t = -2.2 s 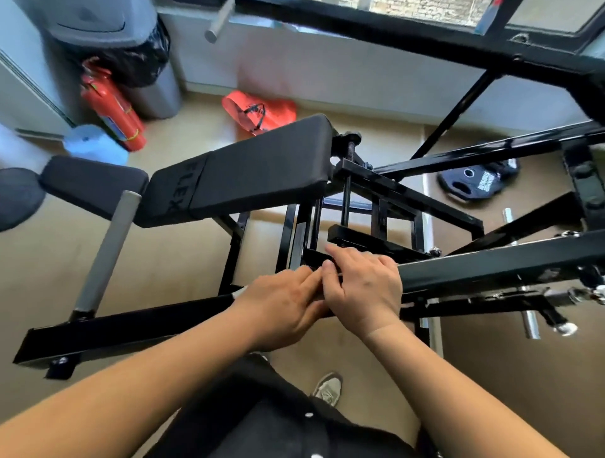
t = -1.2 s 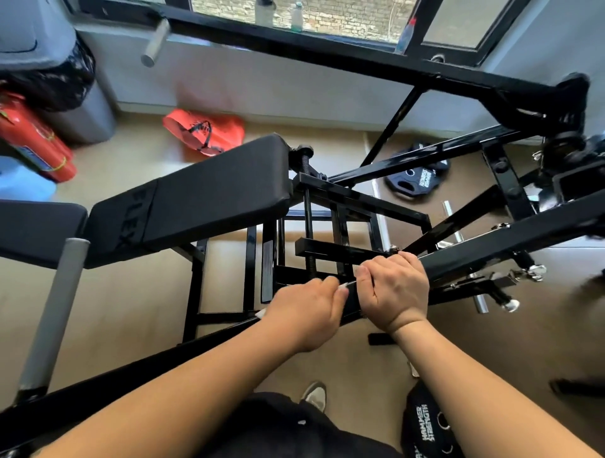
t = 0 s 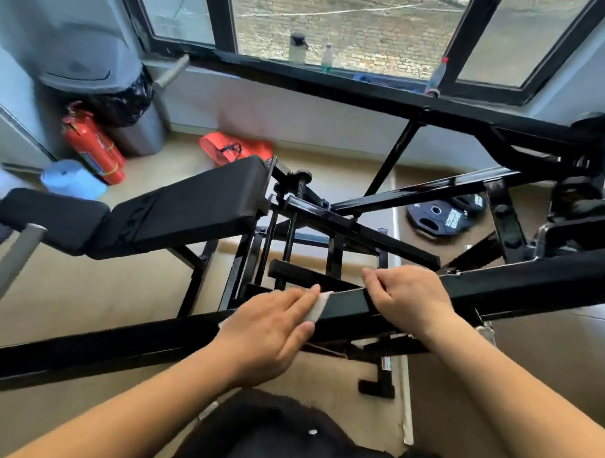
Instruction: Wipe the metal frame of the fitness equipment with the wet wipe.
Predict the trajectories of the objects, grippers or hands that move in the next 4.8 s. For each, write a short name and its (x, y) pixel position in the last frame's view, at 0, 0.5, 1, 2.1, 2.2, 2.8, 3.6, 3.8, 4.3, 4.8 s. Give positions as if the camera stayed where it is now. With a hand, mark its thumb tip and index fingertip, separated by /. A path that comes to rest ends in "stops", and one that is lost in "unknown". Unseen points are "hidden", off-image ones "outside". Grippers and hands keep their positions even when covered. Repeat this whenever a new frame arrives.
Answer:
white wet wipe: (318, 306) (346, 304) (401, 297) (419, 282) (432, 281) (507, 271) (531, 271) (565, 265) outside (476, 287)
left hand: (313, 323)/(317, 284) (346, 320)/(344, 279) (401, 323)/(402, 271) (415, 298)/(415, 266) (437, 291)/(433, 263) (518, 276)/(500, 262) outside outside outside (561, 261)/(520, 238)
right hand: (367, 269)/(389, 298) (422, 265)/(417, 260) (428, 255)/(444, 283) (454, 251)/(448, 270) (456, 247)/(447, 264) (552, 246)/(542, 241) outside outside outside outside

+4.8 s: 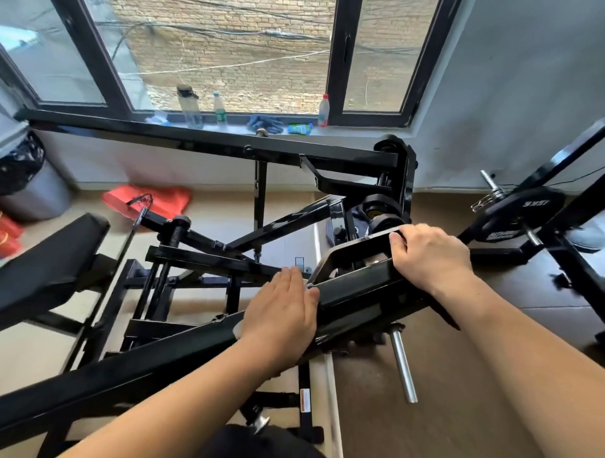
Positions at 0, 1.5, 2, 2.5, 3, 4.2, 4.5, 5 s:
white wet wipe: (239, 330) (392, 253) (398, 221) (364, 241) hidden (302, 298) (346, 279) (394, 260)
left hand: (315, 287)/(299, 266) (387, 232)/(382, 229) (404, 239)/(404, 229) (366, 262)/(362, 234) (347, 278)/(327, 248) (264, 315)/(285, 283) (284, 303)/(309, 277) (288, 299)/(311, 267)
right hand: (398, 232)/(403, 239) (426, 220)/(419, 212) (432, 215)/(423, 210) (420, 221)/(413, 225) (393, 238)/(399, 250) (295, 332)/(297, 306) (350, 278)/(355, 285) (377, 269)/(410, 258)

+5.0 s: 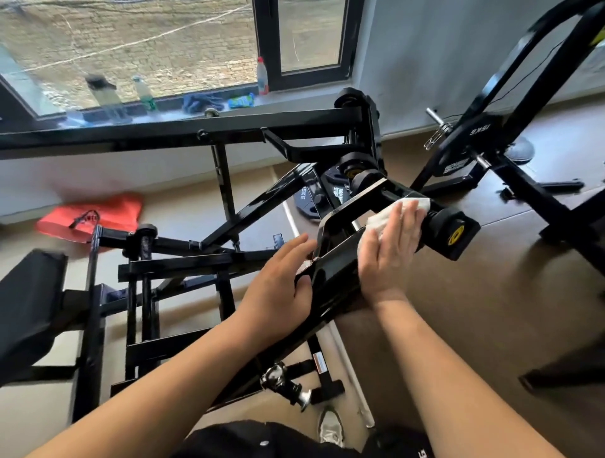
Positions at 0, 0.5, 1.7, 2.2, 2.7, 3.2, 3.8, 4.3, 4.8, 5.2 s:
white wet wipe: (389, 213) (395, 213) (292, 294) (219, 373) (110, 445) outside outside outside outside outside
left hand: (302, 279)/(315, 241) (292, 283)/(297, 250) (122, 418)/(144, 378) (74, 440)/(94, 398) outside outside outside outside outside outside
right hand: (376, 226)/(403, 207) (368, 229)/(406, 210) (251, 310)/(306, 299) (150, 394)/(230, 369) outside/(121, 422) outside outside outside outside outside

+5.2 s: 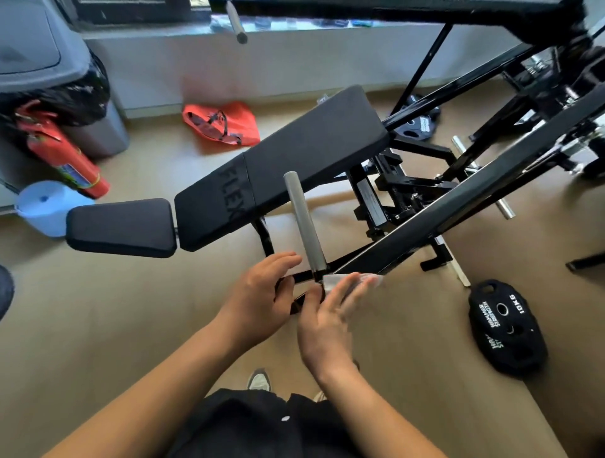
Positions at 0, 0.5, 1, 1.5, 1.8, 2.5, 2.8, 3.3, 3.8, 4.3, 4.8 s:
white wet wipe: (345, 281) (382, 251) (324, 304) (291, 325) (255, 298) (294, 291) (289, 284) (340, 263) (366, 260) (545, 256) outside
left hand: (288, 280)/(300, 257) (284, 291)/(296, 265) (290, 301)/(293, 269) (291, 303)/(294, 296) (242, 278)/(244, 291) (300, 295)/(294, 280) (305, 296)/(294, 268) (387, 317)/(377, 271) (388, 307)/(397, 279) (548, 229)/(559, 239) outside
right hand: (311, 284)/(354, 274) (344, 262)/(375, 241) (305, 301)/(292, 281) (301, 300)/(290, 280) (329, 290)/(326, 273) (329, 288)/(328, 279) (358, 275)/(344, 262) (401, 279)/(391, 267) (417, 274)/(407, 263) (560, 253)/(551, 236) outside

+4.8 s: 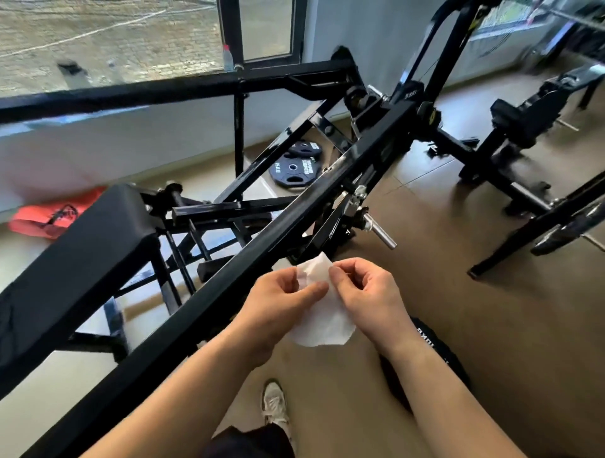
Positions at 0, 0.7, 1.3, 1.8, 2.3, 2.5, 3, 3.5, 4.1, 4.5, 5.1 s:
white wet wipe: (320, 307) (370, 119) (381, 118) (403, 116) (395, 97) (396, 92) (405, 101) (408, 100) (387, 105) (401, 103) (417, 89)
left hand: (328, 281)/(325, 283) (366, 112)/(362, 132) (412, 119)/(398, 107) (409, 114)/(402, 104) (420, 100)/(415, 93) (418, 94)/(414, 89) (409, 102)/(391, 85) (404, 99)/(390, 91) (404, 94)/(392, 100) stops
right hand: (333, 271)/(329, 274) (401, 134)/(396, 125) (431, 101)/(423, 97) (430, 94)/(423, 100) (436, 66)/(431, 88) (418, 80)/(415, 84) (402, 98)/(403, 96) (410, 99)/(410, 96) (389, 103)/(377, 99) (406, 96)/(387, 100) (430, 98)/(409, 92)

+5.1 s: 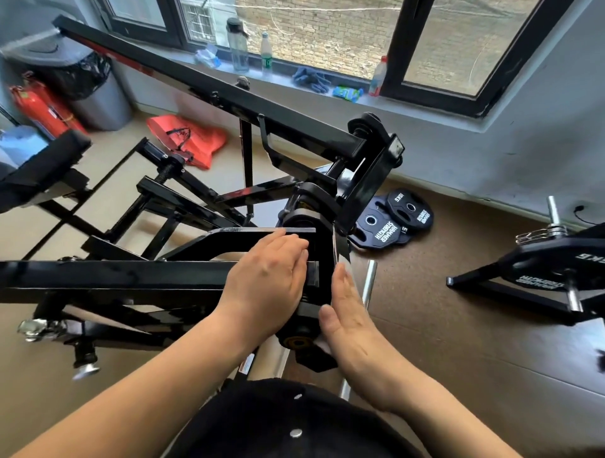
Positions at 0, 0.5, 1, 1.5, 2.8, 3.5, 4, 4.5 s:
white wet wipe: (340, 269) (334, 250) (316, 225) (217, 201) (258, 222) (294, 232) (229, 222) (265, 237)
left hand: (301, 253)/(304, 247) (299, 250)/(301, 250) (309, 252)/(305, 219) (217, 185)/(212, 186) (250, 192)/(251, 188) (290, 230)/(304, 221) (221, 224)/(237, 226) (260, 233)/(281, 218)
right hand: (322, 307)/(337, 262) (329, 256)/(345, 238) (324, 232)/(320, 211) (236, 172)/(224, 174) (284, 203)/(290, 204) (309, 225)/(312, 221) (264, 222)/(284, 210) (287, 220)/(290, 201)

